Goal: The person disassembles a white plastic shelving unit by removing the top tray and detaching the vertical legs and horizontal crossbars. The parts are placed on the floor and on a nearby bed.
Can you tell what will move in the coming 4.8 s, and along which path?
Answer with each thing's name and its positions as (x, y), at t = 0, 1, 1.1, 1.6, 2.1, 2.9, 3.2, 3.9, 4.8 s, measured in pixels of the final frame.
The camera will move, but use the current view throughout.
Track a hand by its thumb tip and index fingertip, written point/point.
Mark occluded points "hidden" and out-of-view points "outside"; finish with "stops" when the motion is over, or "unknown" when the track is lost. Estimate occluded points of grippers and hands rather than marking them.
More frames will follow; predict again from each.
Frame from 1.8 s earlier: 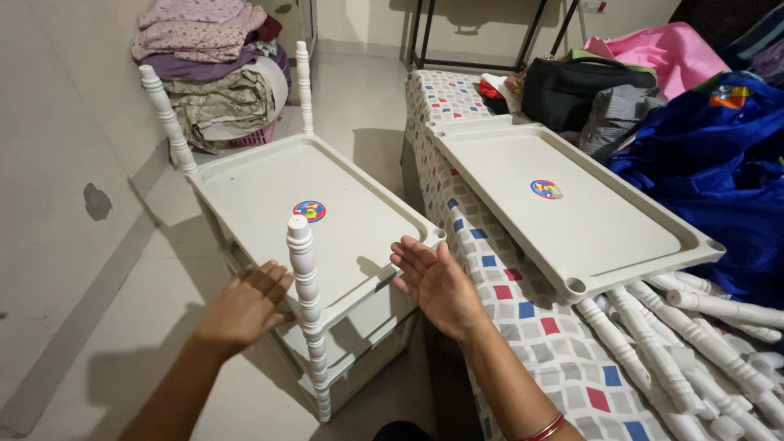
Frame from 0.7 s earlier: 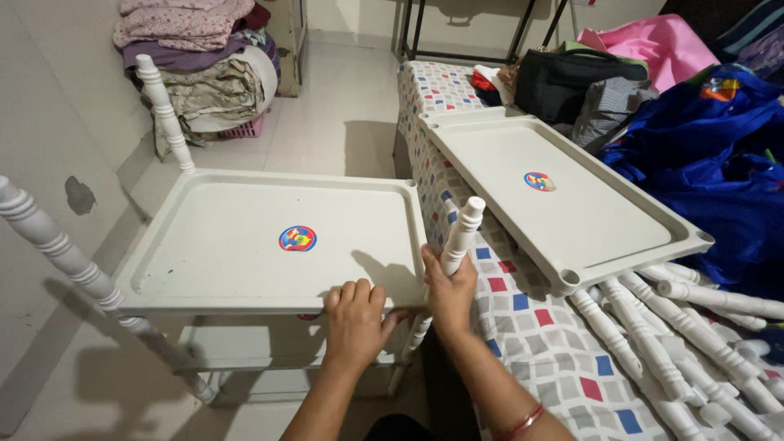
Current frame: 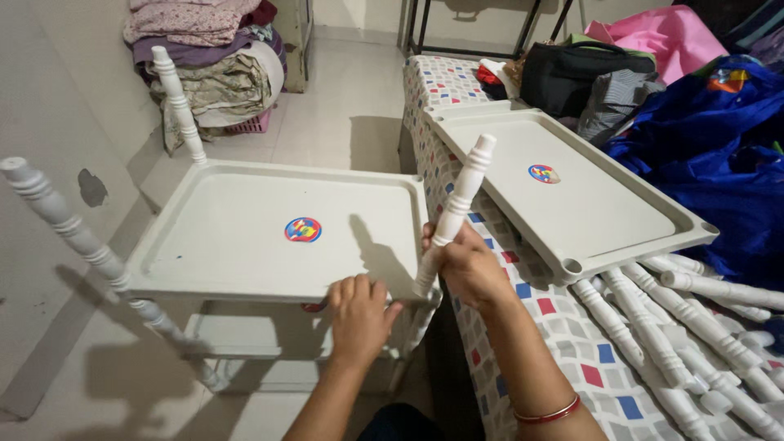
white plastic shelving unit: (294, 321) (312, 297) (316, 299) (322, 295) (326, 299) (338, 281) (341, 279) (318, 290) (313, 301)
white plastic tray with sticker: (296, 230) (303, 215) (306, 212) (313, 208) (315, 214) (353, 187) (356, 186) (326, 200) (329, 210)
white turned plastic leg: (453, 214) (446, 186) (441, 184) (511, 177) (459, 186) (541, 178) (657, 223) (512, 139) (512, 139)
white turned plastic leg: (67, 225) (130, 254) (151, 256) (180, 236) (224, 279) (436, 215) (437, 219) (437, 219) (421, 243)
white turned plastic leg: (179, 105) (137, 116) (133, 122) (120, 140) (116, 154) (225, 192) (178, 240) stops
left hand: (404, 304)/(381, 292) (320, 272)/(292, 266) (333, 265)/(308, 252) (249, 241)/(179, 236) (251, 275)/(245, 288) (425, 271)/(410, 243) (420, 272)/(410, 259) (423, 281)/(403, 278) (400, 331)/(383, 305)
right hand: (433, 246)/(428, 218) (431, 245)/(432, 216) (427, 245)/(425, 221) (447, 225)/(447, 211) (428, 237)/(417, 231) (501, 218)/(492, 215) (572, 213)/(556, 214) (574, 220)/(536, 207) (390, 287)/(400, 278)

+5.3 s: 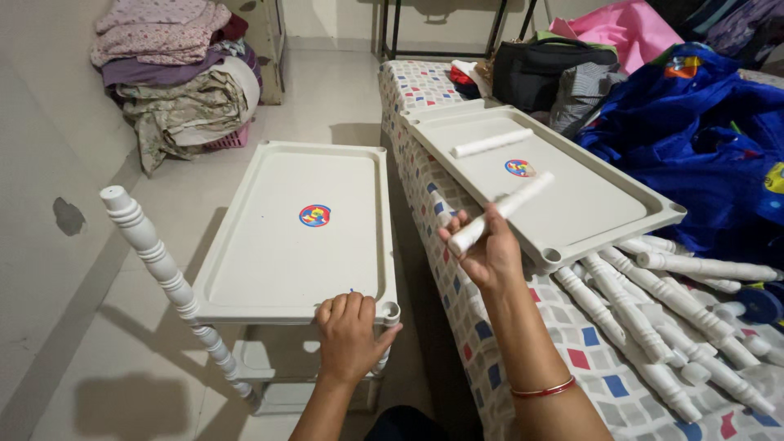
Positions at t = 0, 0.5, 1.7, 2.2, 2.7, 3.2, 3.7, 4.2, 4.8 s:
white plastic shelving unit: (303, 309) (301, 308) (306, 307) (314, 284) (309, 295) (305, 289) (302, 290) (312, 293) (314, 295)
white plastic tray with sticker: (314, 218) (312, 218) (312, 219) (297, 201) (293, 209) (291, 205) (290, 205) (295, 206) (298, 208)
white turned plastic leg: (501, 213) (500, 206) (543, 196) stops
white turned plastic leg: (152, 252) (152, 252) (151, 250) (235, 254) (239, 263) (226, 253) (228, 246) (207, 203) (374, 188)
left hand: (398, 328)/(372, 308) (397, 328)/(370, 309) (308, 321)/(294, 298) (360, 270)/(342, 260) (262, 273)/(274, 266) (289, 298)/(298, 288) (296, 244)/(290, 250) (280, 196)/(276, 206) (341, 269)/(323, 262)
right hand: (494, 207)/(476, 211) (495, 202)/(465, 207) (397, 276)/(389, 267) (402, 263)/(405, 235) (364, 298)/(366, 263) (304, 325)/(317, 298) (301, 323)/(313, 296) (310, 303)/(314, 278) (366, 243)/(354, 249)

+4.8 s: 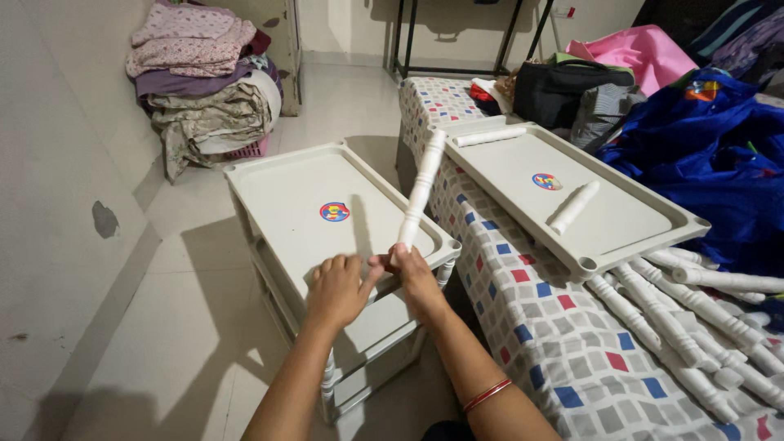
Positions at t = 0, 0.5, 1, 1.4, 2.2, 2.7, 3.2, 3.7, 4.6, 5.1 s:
white plastic shelving unit: (349, 298) (345, 300) (347, 300) (344, 300) (337, 304) (329, 317) (295, 332) (272, 341) (267, 341) (299, 336)
white plastic tray with sticker: (336, 213) (334, 214) (335, 213) (332, 213) (317, 211) (310, 222) (287, 229) (273, 237) (274, 239) (283, 256)
white turned plastic leg: (420, 194) (524, 202) (535, 197) stops
left hand: (378, 272)/(360, 266) (382, 290)/(366, 264) (303, 276)/(286, 264) (322, 331)/(329, 320) (301, 321)/(311, 313) (257, 348)/(275, 361) (256, 362)/(264, 360) (337, 340)/(341, 333) (294, 337)/(296, 336) (123, 340)/(140, 339)
right hand: (403, 247)/(389, 254) (505, 207)/(501, 214) (443, 266)/(446, 255) (423, 277)/(414, 284) (320, 318)/(316, 330) (388, 320)/(393, 315) (390, 323)/(392, 309) (358, 345)/(348, 330) (384, 317)/(384, 308) (438, 294)/(440, 274)

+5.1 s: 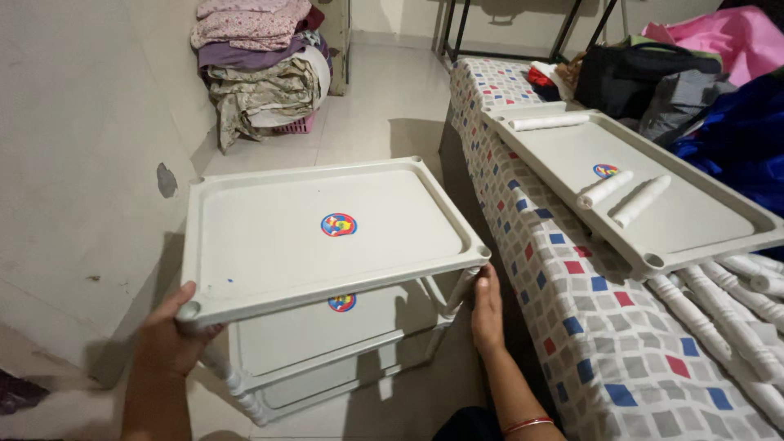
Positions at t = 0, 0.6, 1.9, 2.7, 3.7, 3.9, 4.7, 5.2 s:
white plastic shelving unit: (341, 306) (307, 300) (306, 337) (315, 347) (301, 313) (301, 313) (301, 313) (322, 303)
white plastic tray with sticker: (336, 227) (297, 214) (286, 224) (301, 220) (442, 260) (436, 253) (477, 75) (658, 156)
white turned plastic leg: hidden hidden hidden hidden (420, 320) (420, 320) (420, 320) (458, 296)
white turned plastic leg: hidden hidden (252, 420) (252, 420) (252, 420) (252, 420) (299, 400) (328, 387)
white turned plastic leg: hidden hidden (202, 216) (202, 216) (202, 216) (202, 216) (202, 216) (242, 225)
left hand: (190, 288)/(204, 289) (179, 277)/(183, 266) (221, 299)/(230, 307) (214, 276)/(222, 277) (380, 353)/(360, 332) (378, 383)/(363, 371) (438, 331)/(409, 288) (450, 300)/(446, 265)
right hand: (484, 280)/(486, 261) (419, 298)/(421, 282) (424, 283)/(423, 267) (427, 288)/(412, 292) (450, 276)/(456, 276) (452, 280)/(462, 277) (570, 157)/(567, 144) (725, 226)/(722, 213)

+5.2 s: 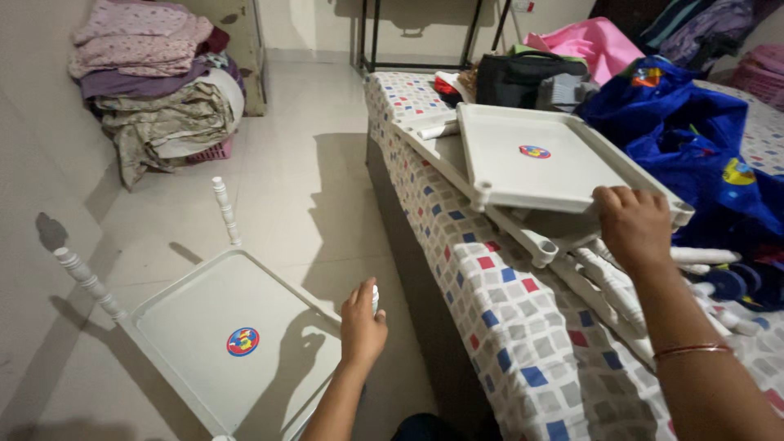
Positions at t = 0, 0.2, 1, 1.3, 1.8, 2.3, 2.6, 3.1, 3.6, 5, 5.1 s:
white plastic shelving unit: (243, 342) (267, 330) (273, 338) (247, 337) (246, 376) (255, 358) (276, 353) (285, 349) (279, 354) (277, 372) (285, 369)
white plastic tray with sticker: (539, 154) (533, 160) (516, 170) stops
white turned plastic leg: (372, 312) (398, 309) (394, 344) (342, 320) (252, 258) (264, 254) (218, 175) (304, 254) (272, 253) (235, 261) (274, 229)
white turned plastic leg: (242, 438) (254, 430) outside (128, 418) (17, 396) (14, 382) (76, 360) (83, 353) (100, 345) (204, 272) (240, 246)
white turned plastic leg: (89, 283) (138, 265) (148, 255) (128, 245) (130, 268) (140, 269) (142, 268) (142, 272) (143, 269) (90, 317) (90, 319)
left hand: (381, 313)/(372, 280) (394, 313)/(395, 281) (412, 340)/(404, 327) (367, 298)/(357, 298) (242, 210)/(256, 206) (312, 231)/(309, 244) (238, 160)/(253, 176) (333, 240)/(340, 249) (93, 313)/(122, 305) (227, 290)/(207, 277) (275, 334)/(234, 306)
right hand: (600, 209)/(596, 198) (593, 238)/(583, 206) (382, 268)/(379, 258) (396, 270)/(391, 247) (314, 327)/(318, 328) (315, 333)/(328, 343) (356, 331)/(383, 302) (342, 311)/(342, 300) (325, 281)/(335, 290) (253, 316)/(253, 325) (281, 292)/(284, 286)

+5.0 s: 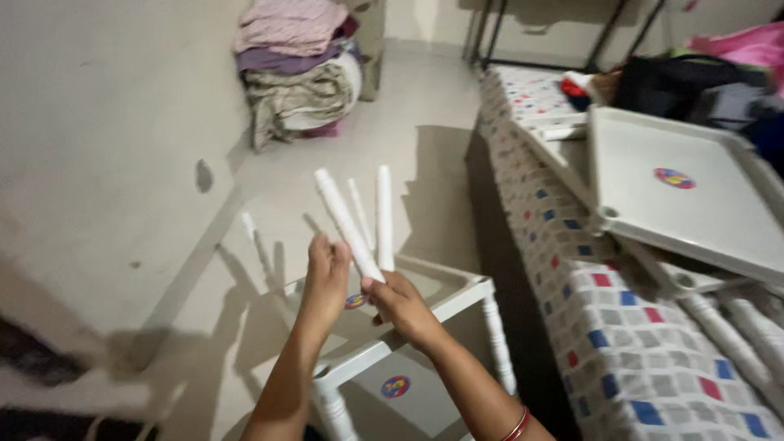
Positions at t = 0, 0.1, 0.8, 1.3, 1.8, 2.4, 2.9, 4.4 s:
white plastic shelving unit: (374, 337) (381, 336) (397, 325) (380, 332) (344, 314) (253, 232) (284, 265) (332, 277)
white turned plastic leg: (385, 223) (424, 200) (692, 187) (686, 186) (686, 186) (686, 186) (686, 186) hidden
white turned plastic leg: (349, 229) (382, 211) (662, 188) (676, 192) stops
white turned plastic leg: (260, 249) (261, 251) (273, 251) (266, 248) (210, 224) (444, 177) (426, 251) (717, 129)
left hand: (347, 252)/(329, 237) (380, 301)/(346, 268) (424, 330)/(416, 273) (288, 308)/(254, 310) (296, 298)/(295, 293) (316, 289)/(305, 267) (352, 295)/(346, 268) (349, 253)/(342, 230)
right hand: (365, 280)/(359, 289) (392, 264)/(391, 259) (665, 201)/(697, 194) (422, 324)/(434, 313) (409, 314)/(426, 290) (428, 233)/(462, 180) (413, 267)/(420, 264) (689, 168)/(708, 155)

